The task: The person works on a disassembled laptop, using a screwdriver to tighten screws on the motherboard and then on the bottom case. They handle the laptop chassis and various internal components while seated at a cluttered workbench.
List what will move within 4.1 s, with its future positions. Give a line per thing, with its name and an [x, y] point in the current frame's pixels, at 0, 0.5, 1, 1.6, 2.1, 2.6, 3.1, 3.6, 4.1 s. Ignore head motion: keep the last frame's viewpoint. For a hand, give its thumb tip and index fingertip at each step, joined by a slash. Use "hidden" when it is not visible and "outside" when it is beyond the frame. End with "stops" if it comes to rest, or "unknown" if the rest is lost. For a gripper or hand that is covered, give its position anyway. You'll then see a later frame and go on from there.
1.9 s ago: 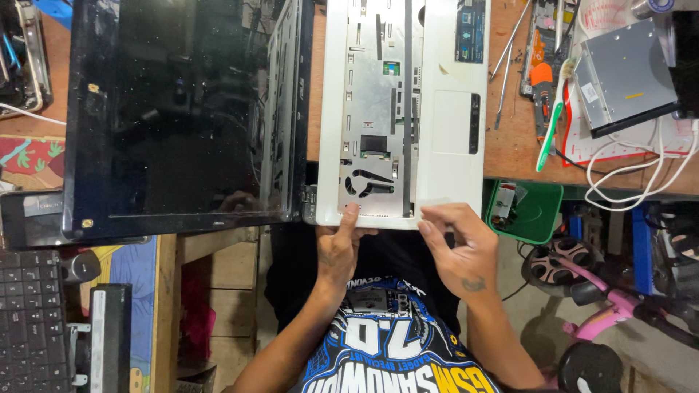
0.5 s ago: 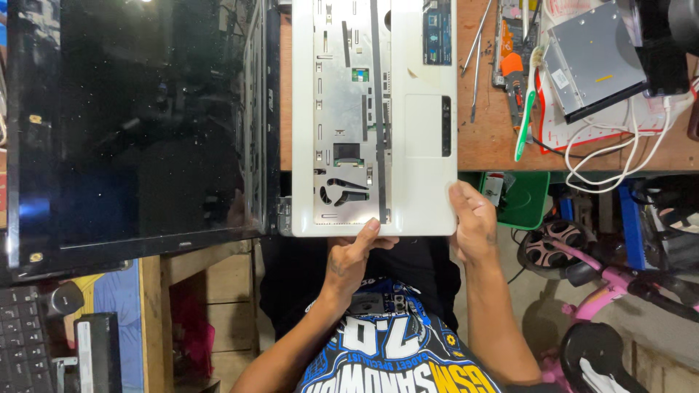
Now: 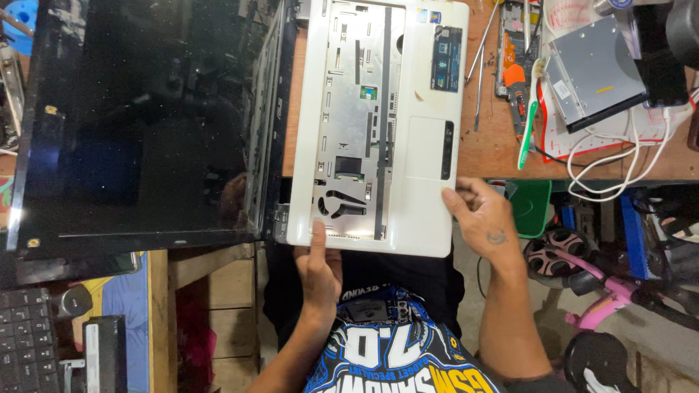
left hand: [320, 227]/[327, 212] [328, 245]/[342, 263] [321, 113]/[310, 92] [321, 83]/[312, 93] [326, 78]/[314, 84] [328, 81]/[317, 85] [331, 80]/[320, 83] [331, 81]/[320, 82] [332, 90]/[316, 79]
right hand: [448, 191]/[450, 184] [357, 140]/[354, 108] [351, 149]/[348, 113] [351, 145]/[349, 111] [379, 66]/[378, 44] [376, 1]/[386, 9] outside outside/[356, 6] [378, 22]/outside

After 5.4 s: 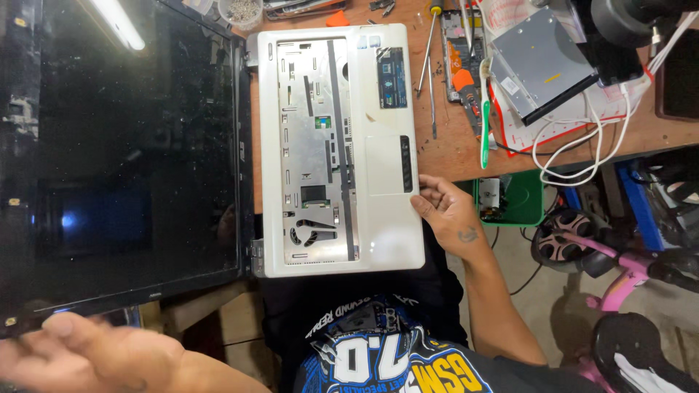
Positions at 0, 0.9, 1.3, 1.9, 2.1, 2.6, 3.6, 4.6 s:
red-handled screwdriver: hidden [404, 84] [404, 84] [404, 84] [404, 84] [404, 84] [404, 84] [434, 65]
left hand: [101, 317]/[112, 318] [75, 326]/[108, 320] [81, 325]/[72, 328] [136, 316]/[81, 324] [143, 334]/[107, 328] [410, 285]/[407, 289] [395, 289]/[400, 284] [423, 182]/[418, 162]
right hand: [413, 198]/[413, 179] [412, 196]/[411, 186] [409, 223]/[405, 226] [406, 242]/[397, 232] [408, 238]/[401, 230] [412, 213]/[405, 209] [410, 222]/[413, 206] [435, 58]/[448, 30]

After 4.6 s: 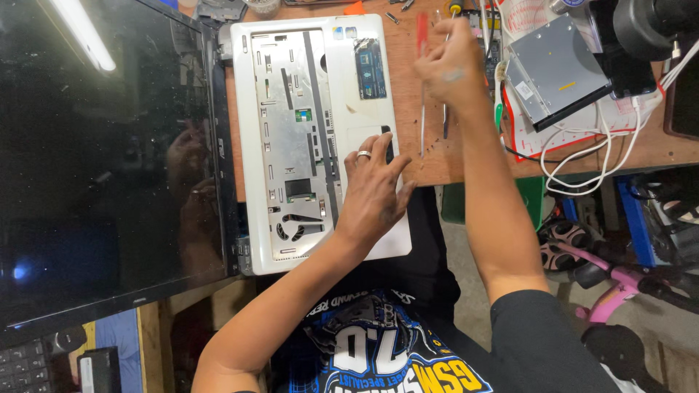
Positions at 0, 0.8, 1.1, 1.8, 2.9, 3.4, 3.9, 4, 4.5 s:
red-handled screwdriver: [423, 66] [497, 126] [531, 134] [541, 128] [536, 43] [523, 29] [527, 27] [532, 30] [515, 79]
left hand: [411, 184]/[406, 164] [397, 195]/[394, 155] [395, 194]/[398, 158] [390, 200]/[396, 174] [395, 204]/[400, 178] [394, 205]/[400, 178] [395, 204]/[400, 179] [395, 203]/[400, 179] [399, 168]/[391, 138]
right hand: [424, 57]/[438, 29] [485, 128]/[489, 122] [486, 131]/[489, 132] [495, 136]/[510, 123] [502, 58]/[508, 53] [495, 46]/[499, 43] [497, 42]/[502, 41] [500, 43]/[506, 41] [482, 95]/[494, 90]

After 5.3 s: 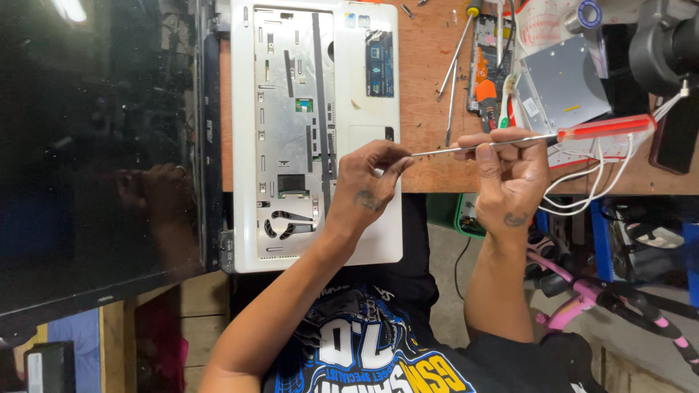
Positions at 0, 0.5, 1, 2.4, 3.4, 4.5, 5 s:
red-handled screwdriver: [546, 136] [543, 163] [539, 166] [551, 165] [544, 77] [530, 73] [527, 74]
left hand: [411, 159]/[408, 156] [417, 174]/[410, 175] [419, 181]/[412, 179] [405, 146]/[413, 135] [409, 193]/[409, 166] [409, 193]/[408, 169] [408, 191]/[408, 172]
right hand: [483, 144]/[498, 134] [490, 164]/[501, 158] [490, 167]/[498, 161] [506, 151]/[517, 149] [497, 76]/[503, 71] [481, 79]/[487, 77] [478, 82]/[483, 79]

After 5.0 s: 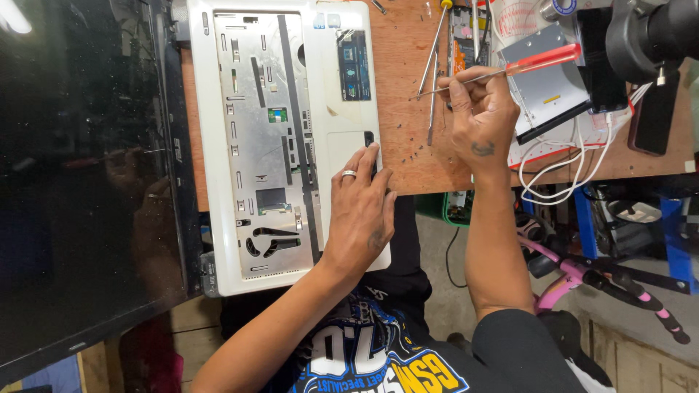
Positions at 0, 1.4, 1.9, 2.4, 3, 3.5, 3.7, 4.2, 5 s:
red-handled screwdriver: [501, 71] [514, 130] [514, 155] [516, 158] [510, 165] [476, 176] [449, 187] [390, 203] [354, 216]
tiny screw: [411, 98] [387, 171] [395, 182] [389, 185] [373, 185] [352, 199] [336, 211] [309, 222] hidden
left hand: [390, 196]/[388, 176] [390, 171]/[387, 171] [395, 183]/[394, 186] [379, 213]/[368, 178] [385, 268]/[383, 231] [371, 272]/[382, 239] [373, 272]/[382, 245] [367, 277]/[376, 248] [368, 274]/[375, 246]
right hand: [453, 81]/[458, 77] [457, 146]/[467, 141] [448, 166]/[465, 161] [450, 169]/[466, 163] [444, 172]/[460, 165] [416, 186]/[431, 174] [391, 197]/[402, 185] [349, 213]/[350, 202] [327, 223]/[317, 216]

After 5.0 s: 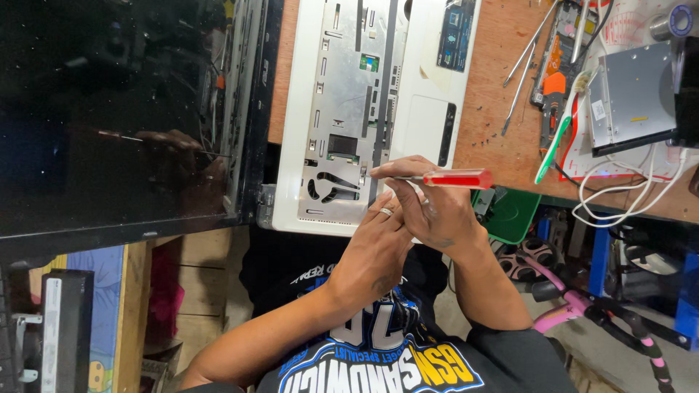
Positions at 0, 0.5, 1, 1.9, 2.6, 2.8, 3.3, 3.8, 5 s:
red-handled screwdriver: [424, 178] [407, 173] [415, 167] [408, 170] [400, 166] [386, 168] [405, 163] stops
left hand: [405, 246]/[421, 221] [409, 244]/[423, 221] [365, 215]/[367, 201] [369, 212]/[370, 198] [422, 181]/[421, 147] [414, 174]/[425, 141] [424, 188]/[441, 138] [429, 187]/[437, 138] [424, 193]/[451, 147]
right hand: [392, 180]/[389, 168] [380, 177]/[385, 169] [391, 171]/[381, 154] [374, 176]/[385, 166] [378, 177]/[379, 163] [372, 174]/[380, 164] [384, 169]/[387, 161] [384, 169]/[384, 154] [398, 177]/[392, 169]

